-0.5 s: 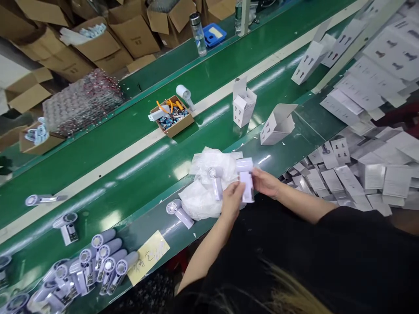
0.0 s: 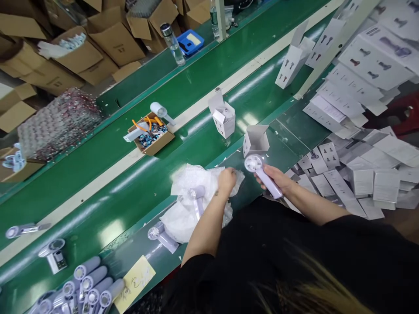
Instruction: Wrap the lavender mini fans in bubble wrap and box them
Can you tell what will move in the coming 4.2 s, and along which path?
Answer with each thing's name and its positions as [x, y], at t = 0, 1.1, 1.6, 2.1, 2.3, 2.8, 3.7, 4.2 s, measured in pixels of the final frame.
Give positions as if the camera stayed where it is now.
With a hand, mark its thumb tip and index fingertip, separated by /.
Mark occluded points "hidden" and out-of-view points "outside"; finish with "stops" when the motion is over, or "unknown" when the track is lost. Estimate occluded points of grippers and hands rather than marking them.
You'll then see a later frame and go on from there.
lavender mini fan: [263, 175] [245, 215] [246, 229] [257, 221] [254, 219] hidden hidden hidden
translucent white wrap bag: [233, 181] [221, 210] [228, 215] [248, 217] [245, 207] [254, 174] [266, 126] hidden
small white product box: [256, 142] [256, 142] [256, 142] [256, 142] [256, 142] [256, 142] [261, 140] [249, 132]
left hand: [234, 174]/[236, 174] [223, 206]/[223, 200] [232, 228]/[237, 223] [240, 218]/[240, 213] [238, 218]/[237, 211] [254, 221]/[240, 181] [261, 136]/[255, 130] [260, 168]/[256, 157]
right hand: [264, 167]/[258, 168] [241, 223]/[233, 197] [235, 223]/[239, 211] [253, 209]/[259, 211] [265, 218]/[269, 219] unknown

